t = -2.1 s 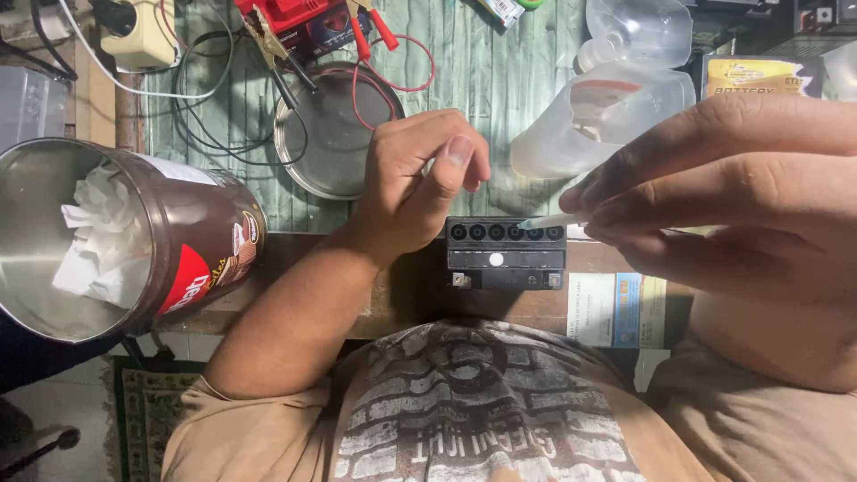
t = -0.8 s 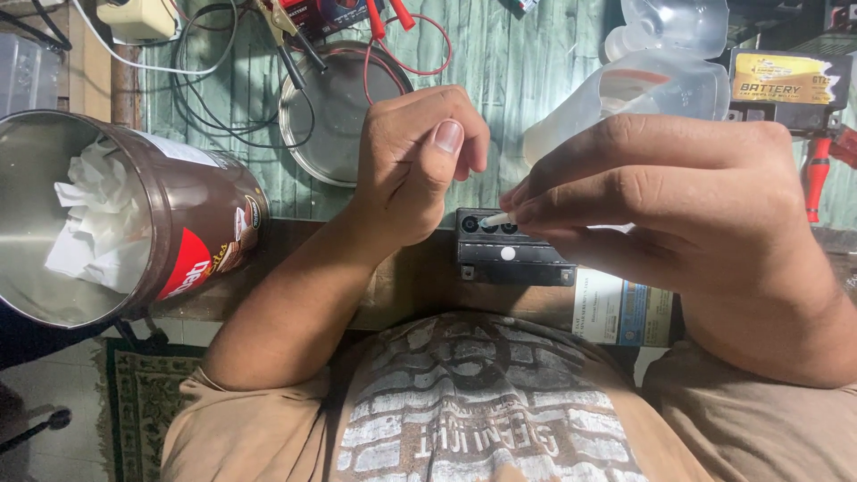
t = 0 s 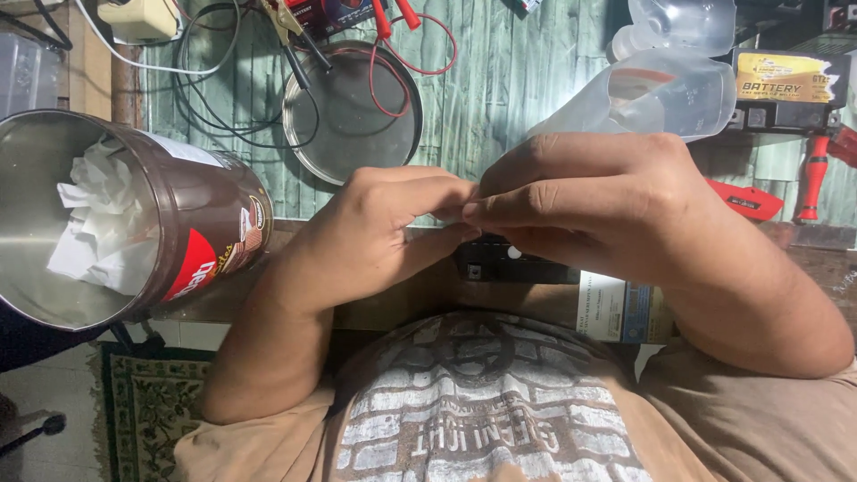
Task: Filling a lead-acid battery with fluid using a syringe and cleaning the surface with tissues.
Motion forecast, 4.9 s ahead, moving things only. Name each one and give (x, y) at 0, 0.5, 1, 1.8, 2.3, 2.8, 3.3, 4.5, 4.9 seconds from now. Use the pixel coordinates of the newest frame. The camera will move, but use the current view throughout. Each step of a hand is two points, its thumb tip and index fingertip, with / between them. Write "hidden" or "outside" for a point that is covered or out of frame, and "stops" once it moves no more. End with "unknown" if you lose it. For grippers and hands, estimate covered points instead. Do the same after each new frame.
thin clear syringe with needle: hidden hidden (483, 220) (495, 219) (505, 218) (526, 232) (577, 247) (556, 213) (531, 218)
left hand: (478, 230)/(484, 214) (477, 225)/(476, 223) (477, 226)/(489, 215) (482, 231)/(495, 217) (484, 229)/(497, 219) (495, 242)/(510, 225) (516, 235)/(542, 222) (520, 233)/(542, 213) (509, 228)/(535, 218)
right hand: (495, 230)/(475, 213) (508, 228)/(477, 216) (513, 230)/(487, 223) (531, 234)/(516, 220) (550, 226)/(540, 213) (611, 275)/(611, 256) (629, 306)/(680, 286) (553, 229)/(594, 190) (542, 236)/(561, 231)

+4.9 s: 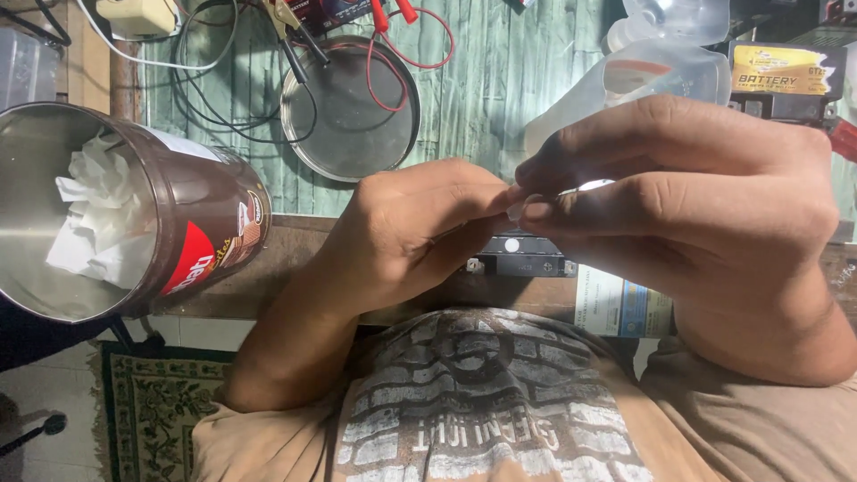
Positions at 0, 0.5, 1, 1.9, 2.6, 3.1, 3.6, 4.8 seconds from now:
left hand: (497, 220)/(522, 211) (497, 220)/(516, 202) (492, 217)/(518, 200) (497, 218)/(488, 218) (492, 225)/(502, 211) (494, 225)/(508, 206) (498, 221)/(514, 212) (512, 236)/(531, 222)
right hand: (527, 227)/(546, 222) (508, 238)/(519, 222) (510, 237)/(520, 220) (515, 225)/(509, 215) (520, 235)/(506, 231) (528, 241)/(530, 232) (566, 241)/(555, 215) unknown

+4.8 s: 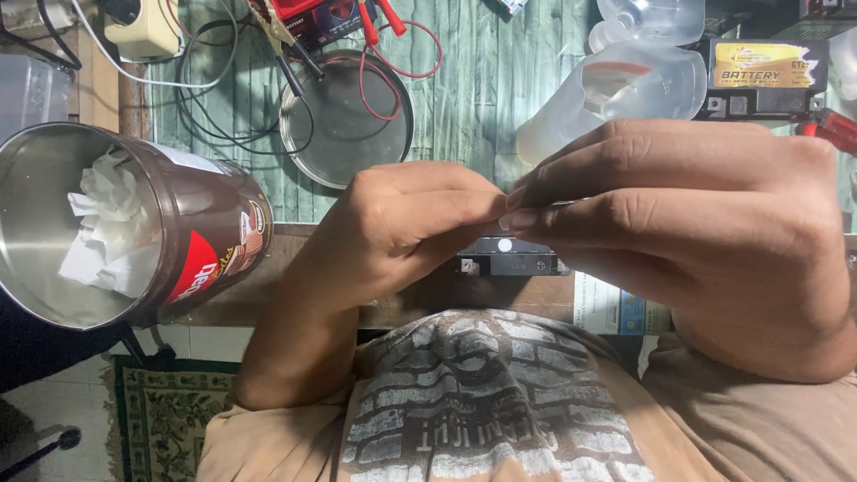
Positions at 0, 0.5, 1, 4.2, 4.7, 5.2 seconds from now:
left hand: (491, 228)/(512, 216) (512, 234)/(533, 218) (510, 235)/(530, 217) (534, 232)/(557, 216) (529, 229)/(550, 211) (528, 233)/(542, 214)

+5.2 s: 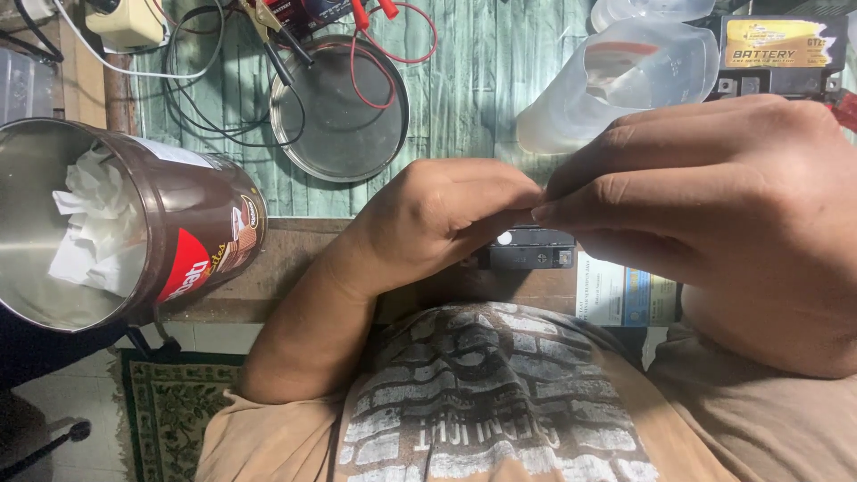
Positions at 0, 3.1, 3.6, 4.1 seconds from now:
left hand: (529, 222)/(543, 202) (537, 223)/(561, 200) (548, 217)/(575, 196) (543, 221)/(561, 197)

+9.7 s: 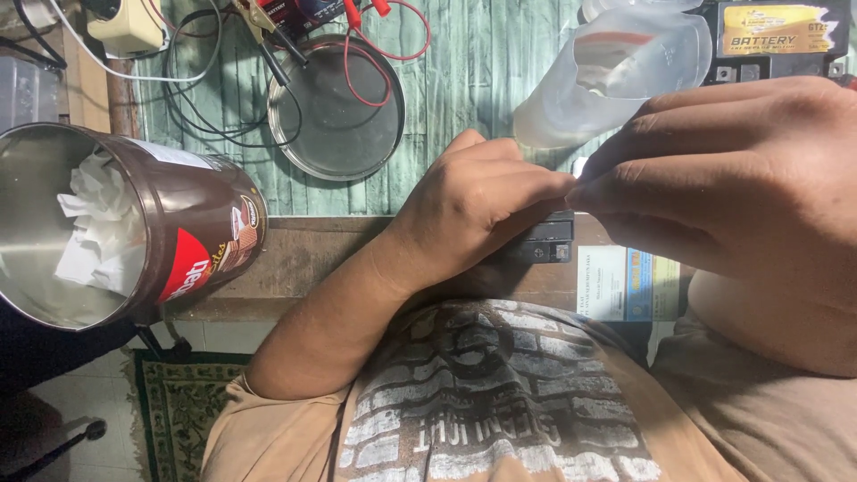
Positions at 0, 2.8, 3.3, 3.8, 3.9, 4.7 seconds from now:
thin clear syringe with needle: hidden hidden hidden outside (838, 58) outside
left hand: (558, 204)/(571, 195) (555, 210)/(572, 153) (356, 186)/(288, 113) (410, 220)/(412, 216) (404, 231)/(411, 221) (431, 192)/(438, 171)

